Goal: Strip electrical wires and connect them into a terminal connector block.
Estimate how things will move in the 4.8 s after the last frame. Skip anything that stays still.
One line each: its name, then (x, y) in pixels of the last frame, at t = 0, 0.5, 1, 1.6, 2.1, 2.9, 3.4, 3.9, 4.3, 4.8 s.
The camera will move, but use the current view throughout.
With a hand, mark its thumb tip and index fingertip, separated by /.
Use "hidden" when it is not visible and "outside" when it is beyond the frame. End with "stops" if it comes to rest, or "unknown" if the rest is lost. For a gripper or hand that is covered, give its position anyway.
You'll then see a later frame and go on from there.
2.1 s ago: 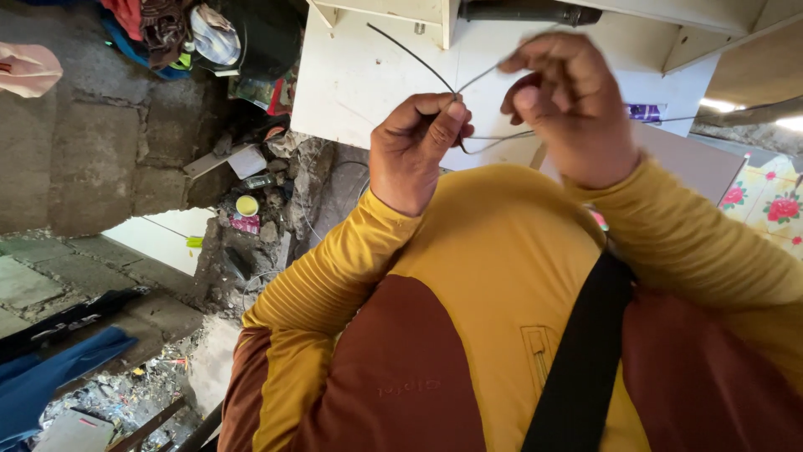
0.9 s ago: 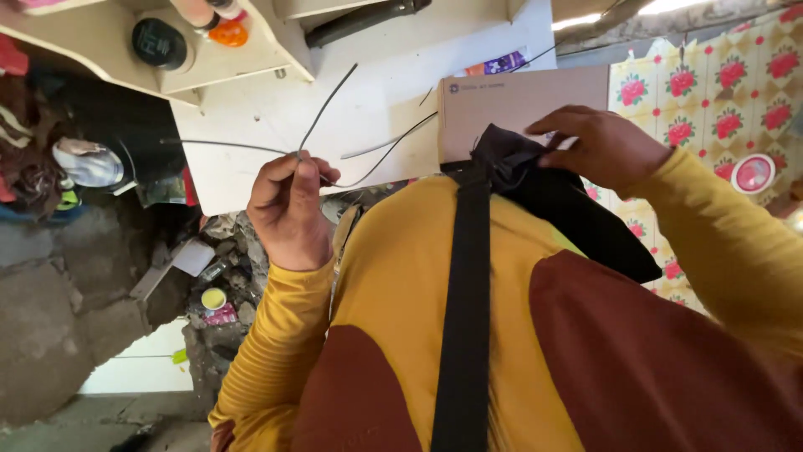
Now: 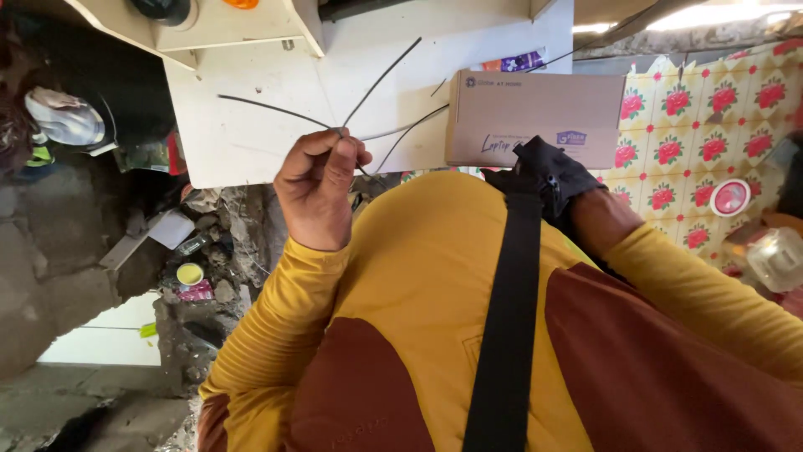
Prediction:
thin black cable: (344, 131) (351, 126) (390, 140) (393, 138) (367, 118) (349, 148) (385, 170) (392, 176) stops
orange and black needle-nose pliers: hidden hidden hidden hidden (547, 176) (464, 156) (472, 166) (456, 169) (454, 173) (444, 177)
left hand: (347, 146)/(347, 138) (353, 143)/(353, 133) (388, 153)/(387, 143) (386, 153)/(387, 146) (363, 133)/(369, 122) (344, 156)/(333, 149) (369, 170)/(363, 164) (366, 184)/(374, 168) (366, 184)/(372, 176) (360, 184)/(367, 174)
right hand: (580, 210)/(579, 208) (598, 244)/(602, 233) (614, 247)/(609, 248) (636, 259)/(618, 253) (553, 190)/(539, 150) (489, 189)/(458, 170) (500, 199)/(471, 165) (483, 199)/(451, 150) (481, 201)/(452, 156) (468, 207)/(430, 164)

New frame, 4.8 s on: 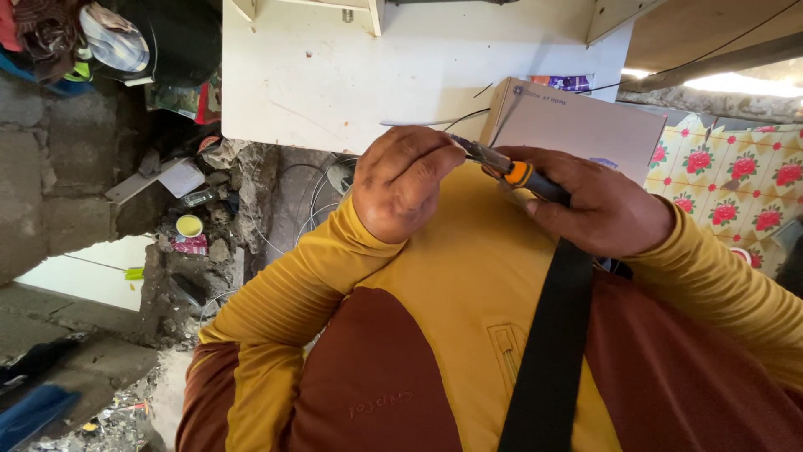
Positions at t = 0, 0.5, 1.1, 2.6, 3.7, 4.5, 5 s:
thin black cable: (468, 156) (471, 157) (475, 157) (478, 168) (456, 128) (468, 136) (478, 150)
orange and black needle-nose pliers: (513, 172) (506, 169) (509, 166) (516, 174) (540, 132) (522, 155) (516, 162)
left hand: (436, 158)/(454, 147) (435, 154)/(456, 144) (439, 160)/(457, 150) (446, 168)/(465, 159) (452, 142)/(453, 128) (457, 137)/(457, 133) (459, 153)/(469, 141)
right hand: (529, 207)/(501, 156) (528, 207)/(504, 158) (522, 200)/(504, 155) (517, 202)/(502, 156) (542, 167)/(530, 150) (538, 195)/(521, 171) (532, 196)/(516, 155)

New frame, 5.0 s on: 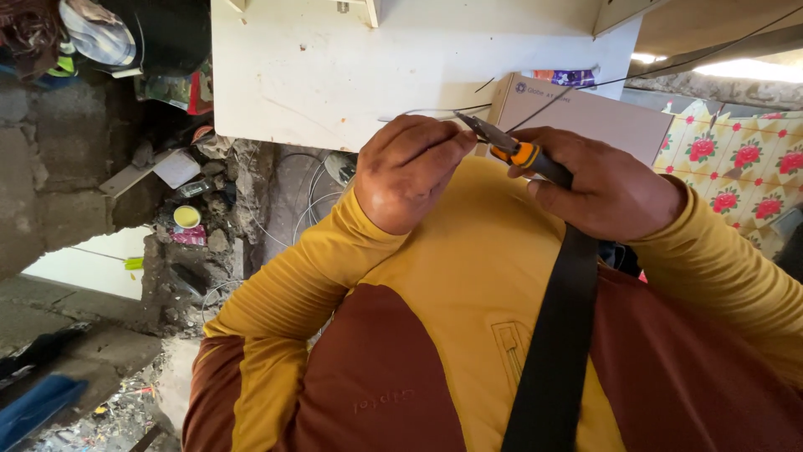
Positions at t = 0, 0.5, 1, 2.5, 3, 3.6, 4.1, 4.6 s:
thin black cable: (478, 141) (480, 147) (483, 149) (452, 133) (383, 110) (351, 102) (368, 102) (409, 98)
orange and black needle-nose pliers: (517, 152) (511, 156) (513, 158) (515, 112) (440, 94) (355, 72) (353, 87) (353, 87)
left hand: (458, 143)/(468, 131) (464, 154)/(473, 142) (466, 157)/(475, 148) (454, 148)/(452, 138) (379, 119)/(370, 110) (349, 110)/(346, 105) (371, 115)/(370, 108) (407, 113)/(405, 102)
right hand: (533, 186)/(517, 144) (521, 191)/(508, 145) (525, 191)/(506, 153) (527, 148)/(524, 142) (444, 108)/(444, 88) (369, 94)/(363, 59) (555, 149)/(562, 139) (594, 220)/(598, 191)

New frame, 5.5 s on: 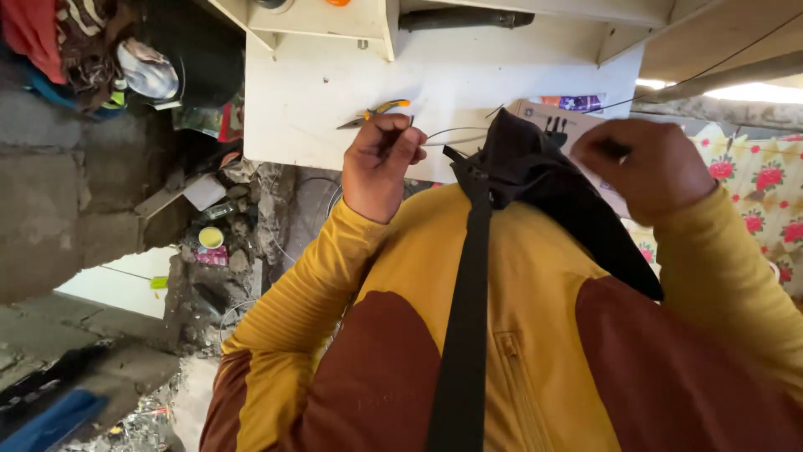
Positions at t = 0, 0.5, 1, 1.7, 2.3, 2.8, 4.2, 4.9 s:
thin black cable: (412, 127) (439, 109) (455, 134) (484, 85) (492, 87) (504, 69) (552, 99) (500, 93)
left hand: (408, 137)/(406, 127) (432, 133)/(454, 123) (468, 196)/(465, 152) (494, 128)/(494, 105) (501, 127)/(501, 108) (511, 109)/(505, 97) (551, 138)/(535, 133) (516, 135)/(519, 112)
right hand: (591, 138)/(590, 132) (567, 190)/(567, 174) (531, 271)/(502, 248) (551, 271)/(513, 264) (506, 212)/(507, 189) (511, 180)/(514, 178) (539, 169)/(540, 157) (578, 144)/(573, 118)

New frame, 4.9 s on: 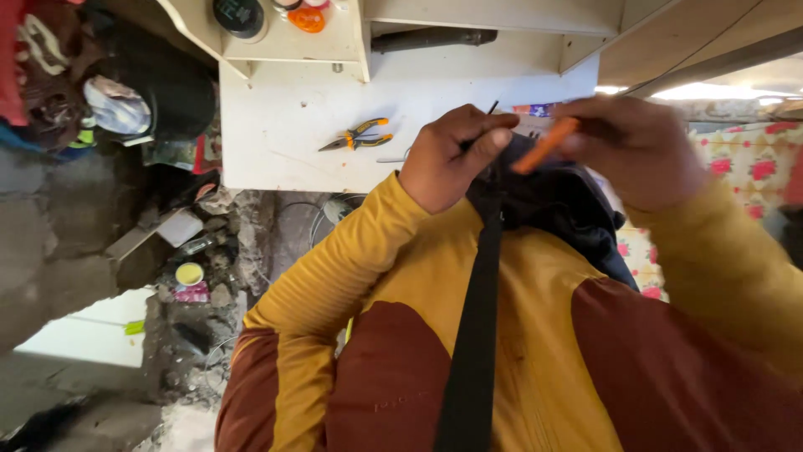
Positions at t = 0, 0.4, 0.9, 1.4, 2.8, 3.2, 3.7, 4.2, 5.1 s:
thin black cable: (491, 110) (450, 126) (442, 108) (449, 113) (469, 96) (457, 94) (462, 132) (466, 163) (467, 163)
orange plastic wire stripping tool: (545, 146) (476, 148) (465, 131) (487, 115) (438, 133) (413, 117) (394, 89) (385, 86) (380, 87)
left hand: (508, 147)/(508, 127) (476, 154)/(471, 138) (471, 138)/(466, 120) (474, 143)/(472, 108) (423, 145)/(415, 121) (421, 134)/(437, 120) (382, 105)/(404, 77) (376, 107)/(399, 71) (372, 108)/(395, 77)
right hand: (562, 153)/(556, 130) (511, 136)/(491, 126) (486, 145)/(470, 126) (508, 112)/(504, 89) (478, 94)/(461, 97) (466, 100)/(446, 94) (475, 145)/(468, 138) (479, 173)/(477, 167) (481, 173)/(479, 170)

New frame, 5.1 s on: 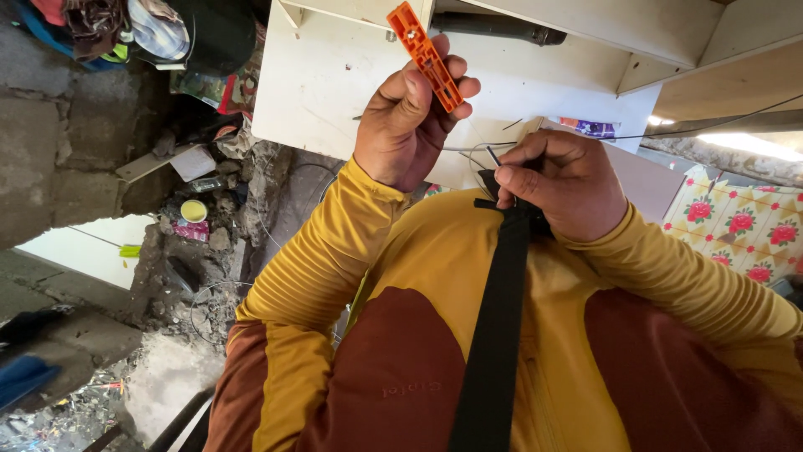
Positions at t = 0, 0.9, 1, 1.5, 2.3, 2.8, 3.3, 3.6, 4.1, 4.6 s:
orange plastic wire stripping tool: (425, 58) (445, 75) (447, 78) (462, 96) (466, 105) (462, 107) (465, 119) (467, 124) (464, 127) (475, 121)
left hand: (412, 78)/(444, 52) (435, 93)/(463, 65) (439, 97)/(466, 70) (451, 113)/(473, 95) (456, 121)/(482, 101) (406, 83)/(475, 100) (416, 93)/(470, 101) (417, 101)/(478, 114) (412, 93)/(476, 128) (442, 109)/(482, 98)
right hand: (508, 173)/(506, 169) (503, 166)/(503, 164) (504, 165)/(503, 164) (503, 157)/(499, 158) (500, 148)/(497, 143) (498, 147)/(493, 147) (498, 148)/(494, 149) (498, 145)/(500, 150) (495, 148)/(499, 154) (499, 144)/(503, 148)

